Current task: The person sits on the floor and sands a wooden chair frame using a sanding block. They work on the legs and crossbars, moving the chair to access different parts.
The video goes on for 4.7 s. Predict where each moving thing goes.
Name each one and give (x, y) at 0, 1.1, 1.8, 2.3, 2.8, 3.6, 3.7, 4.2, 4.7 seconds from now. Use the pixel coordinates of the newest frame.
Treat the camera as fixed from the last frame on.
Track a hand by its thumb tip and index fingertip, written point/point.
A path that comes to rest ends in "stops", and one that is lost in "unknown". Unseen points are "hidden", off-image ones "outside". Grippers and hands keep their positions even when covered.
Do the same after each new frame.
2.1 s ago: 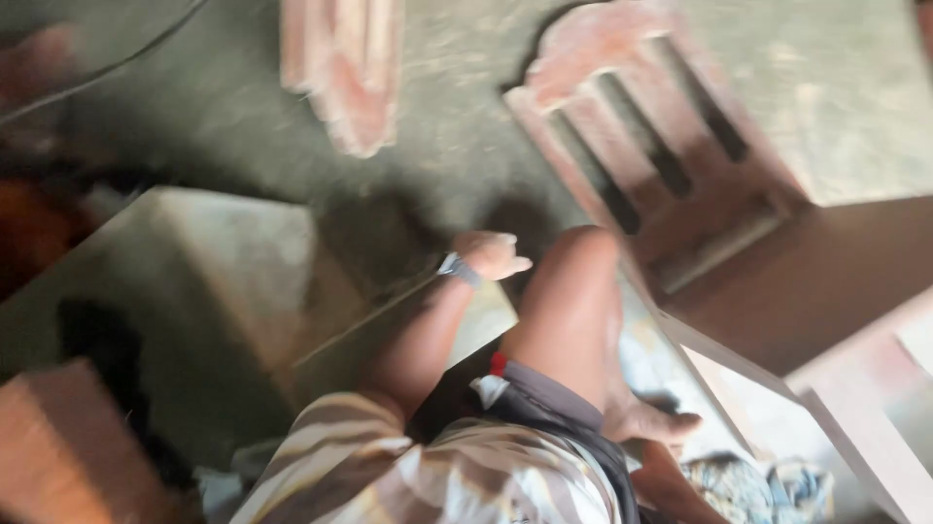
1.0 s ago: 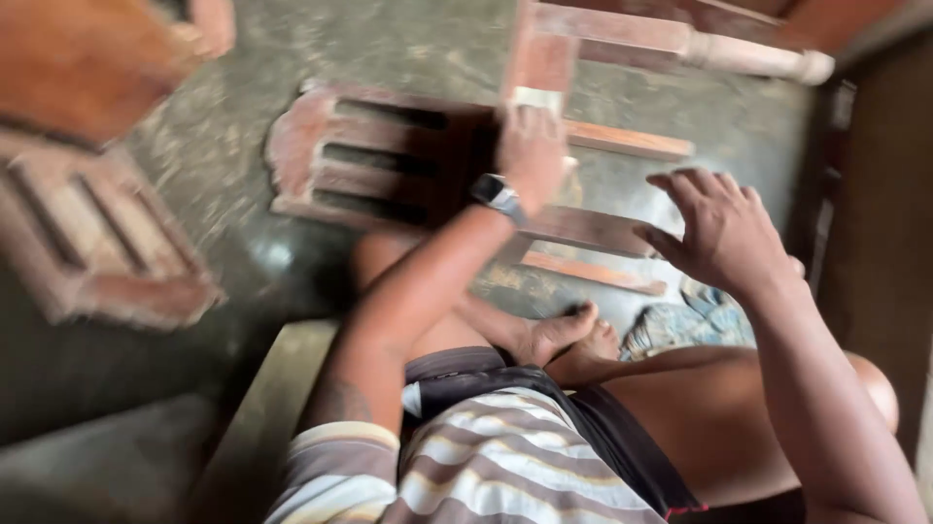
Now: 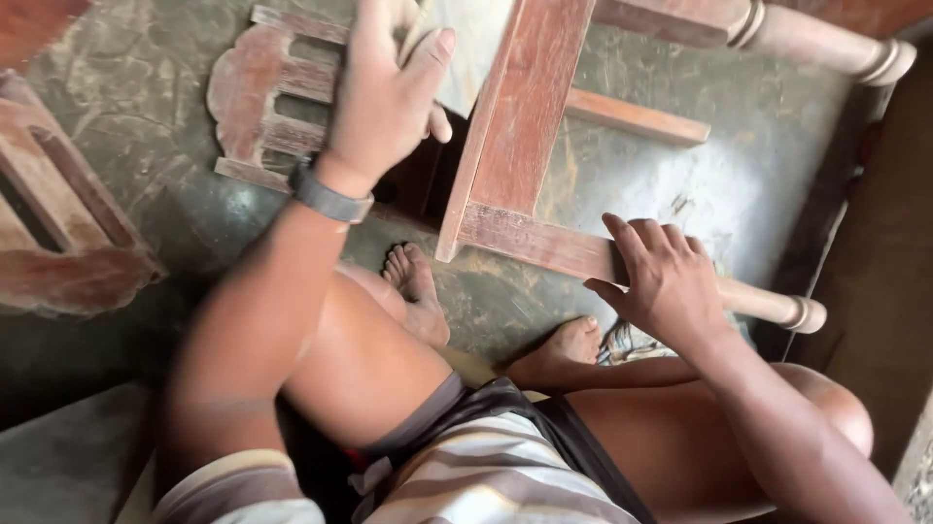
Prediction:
folded beige sandpaper: (459, 51) (479, 209) (484, 87) (429, 188) (441, 183) (585, 265) (559, 258) (635, 259) (667, 256)
left hand: (450, 37)/(429, 30) (475, 241)/(477, 185) (510, 100)/(511, 50) (423, 195)/(419, 201) (464, 188)/(443, 194) (574, 289)/(578, 251) (549, 283)/(554, 244) (632, 295)/(642, 249) (665, 291)/(677, 255)
right hand: (588, 282)/(608, 220) (603, 295)/(621, 245) (623, 290)/(628, 247) (625, 291)/(632, 248) (624, 290)/(629, 243) (621, 303)/(630, 242) (643, 309)/(655, 259) (700, 301)/(704, 287) (720, 303)/(723, 285)

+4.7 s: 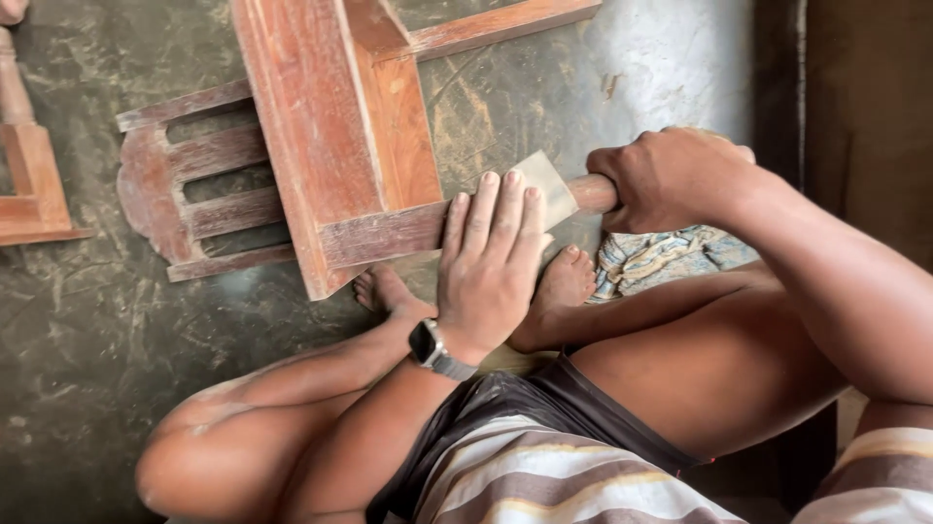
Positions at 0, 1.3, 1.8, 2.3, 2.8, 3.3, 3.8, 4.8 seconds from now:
wooden chair with slatted back: (332, 124) (326, 130) (329, 132) (330, 132) (327, 135) (330, 136) (328, 139) (279, 175)
folded beige sandpaper: (536, 194) (485, 229) (428, 225) (451, 244) (455, 255) (481, 254) (276, 262) (304, 309)
left hand: (542, 236)/(532, 194) (462, 251)/(482, 228) (443, 261)/(442, 215) (449, 289)/(446, 241) (456, 298)/(444, 252) (479, 301)/(474, 254) (268, 305)/(279, 300) (312, 344)/(318, 330)
right hand: (613, 217)/(618, 191) (605, 223)/(620, 198) (603, 229)/(624, 201) (604, 229)/(623, 202) (604, 227)/(622, 202) (603, 225)/(615, 200) (573, 243)/(570, 153) (438, 272)/(455, 195)

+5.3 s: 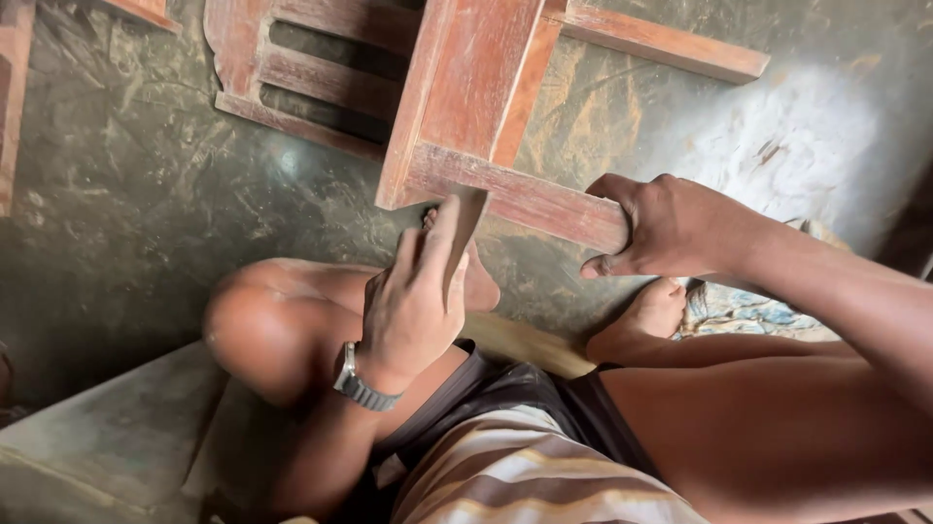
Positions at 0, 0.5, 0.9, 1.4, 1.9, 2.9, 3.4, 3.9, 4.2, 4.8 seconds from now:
wooden chair with slatted back: (469, 73) (464, 85) (480, 74) (476, 73) (478, 70) (484, 74) (491, 71) (499, 71) stops
folded beige sandpaper: (464, 230) (565, 257) (528, 232) (439, 205) (512, 234) (505, 217) (518, 214) (496, 211) (609, 261) (578, 238)
left hand: (453, 261)/(454, 197) (522, 282)/(532, 205) (491, 242)/(484, 179) (458, 238)/(449, 183) (495, 247)/(489, 199) (511, 247)/(509, 195) (529, 243)/(533, 188) (521, 244)/(527, 192) (593, 275)/(605, 232) (561, 258)/(583, 204)
right hand: (586, 279)/(591, 207) (622, 276)/(603, 227) (625, 275)/(615, 239) (625, 271)/(615, 241) (626, 277)/(620, 246) (633, 272)/(617, 244) (642, 272)/(608, 233) (654, 280)/(645, 262) (661, 285)/(655, 269) (669, 290)/(661, 271)

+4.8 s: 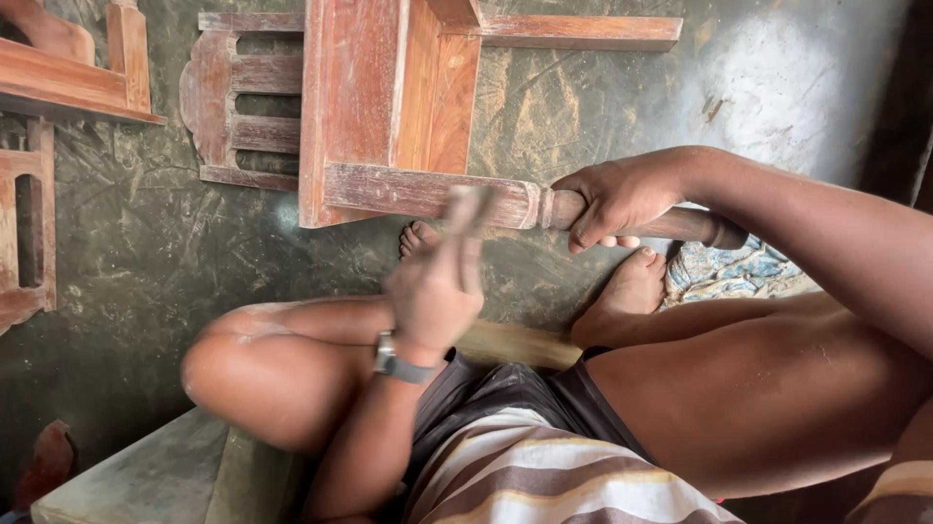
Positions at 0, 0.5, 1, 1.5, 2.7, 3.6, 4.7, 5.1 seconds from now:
wooden chair with slatted back: (364, 90) (363, 96) (334, 114) (314, 156) (391, 104) (407, 50) (434, 36) (439, 20)
folded beige sandpaper: (472, 221) (553, 239) (260, 199) hidden hidden (262, 82) (336, 106) (354, 134)
left hand: (466, 244)/(463, 189) (527, 271)/(547, 217) (262, 227)/(264, 186) (176, 170)/(196, 197) (119, 116)/(143, 137) (255, 96)/(268, 128) (335, 152)/(323, 77) (334, 155)/(342, 112)
right hand: (578, 255)/(573, 239) (575, 255)/(572, 236) (589, 257)/(567, 179) (482, 282)/(478, 246) (433, 187)/(470, 179) (409, 156)/(475, 124) (463, 161)/(478, 125) (470, 180)/(483, 143)

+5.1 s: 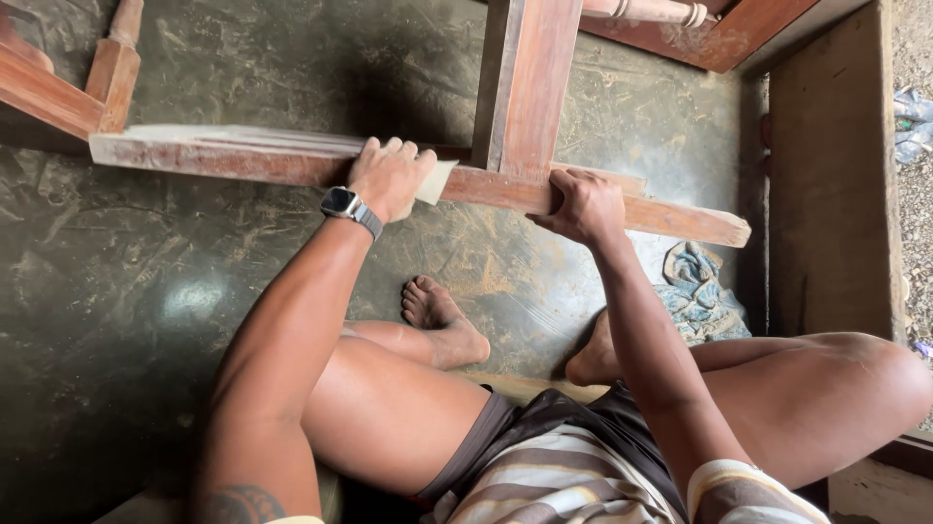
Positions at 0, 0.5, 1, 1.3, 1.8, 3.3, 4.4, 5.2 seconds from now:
wooden chair with slatted back: (522, 105) (521, 138) (517, 170) (521, 177) (532, 172) (501, 173) (515, 172) (539, 169)
folded beige sandpaper: (433, 179) (428, 201) (429, 228) (432, 224) (505, 172) (534, 182) (695, 153) (460, 273)
left hand: (409, 195)/(425, 160) (400, 208)/(423, 173) (401, 236)/(421, 206) (414, 245)/(417, 210) (469, 193)/(484, 171) (481, 261)/(455, 233) (440, 231)/(415, 223) (428, 179)/(429, 160)
right hand: (540, 221)/(558, 192) (542, 241)/(558, 209) (549, 262)/(563, 228) (547, 262)/(563, 227) (543, 242)/(562, 212) (541, 213)/(527, 183) (687, 178)/(685, 140) (474, 314)/(463, 268)

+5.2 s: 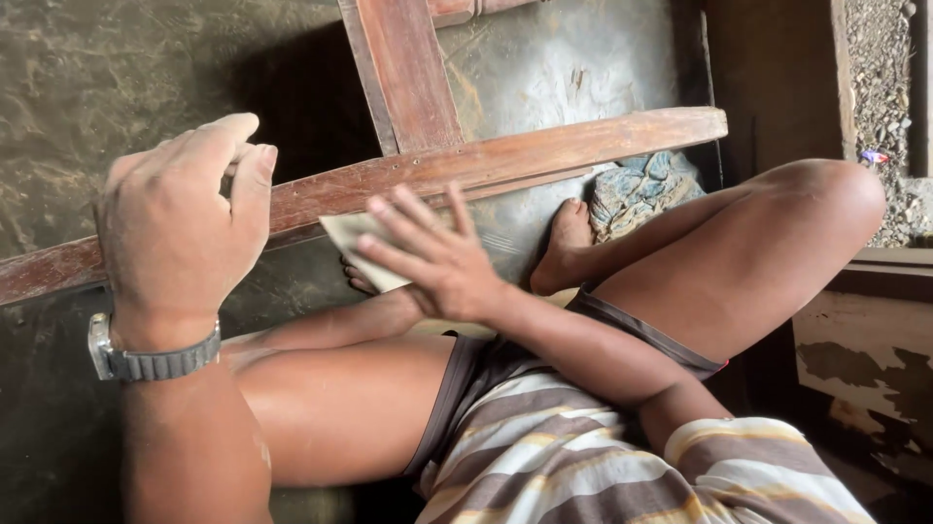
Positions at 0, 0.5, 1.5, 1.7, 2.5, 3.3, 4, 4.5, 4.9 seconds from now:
wooden chair with slatted back: (408, 95) (409, 108) (413, 94) (419, 110) (419, 120) (418, 100) (411, 109) stops
folded beige sandpaper: (364, 247) (505, 179) (387, 208) (578, 142) (654, 127) (441, 167) (473, 153) (605, 112) (629, 116)
left hand: (262, 153)/(254, 126) (319, 181)/(300, 158) (316, 195)/(292, 170) (315, 201)/(287, 164) (333, 216)/(307, 183) (339, 214)/(311, 183) (326, 204)/(314, 210) (283, 176)/(281, 146) (267, 179)/(252, 168)
right hand: (397, 289)/(367, 241) (514, 231)/(496, 179) (442, 239)/(406, 202) (581, 199)/(574, 147) (635, 171)/(648, 122) (421, 238)/(417, 176) (464, 205)/(452, 166) (596, 155)/(570, 114) (613, 154)/(591, 147)

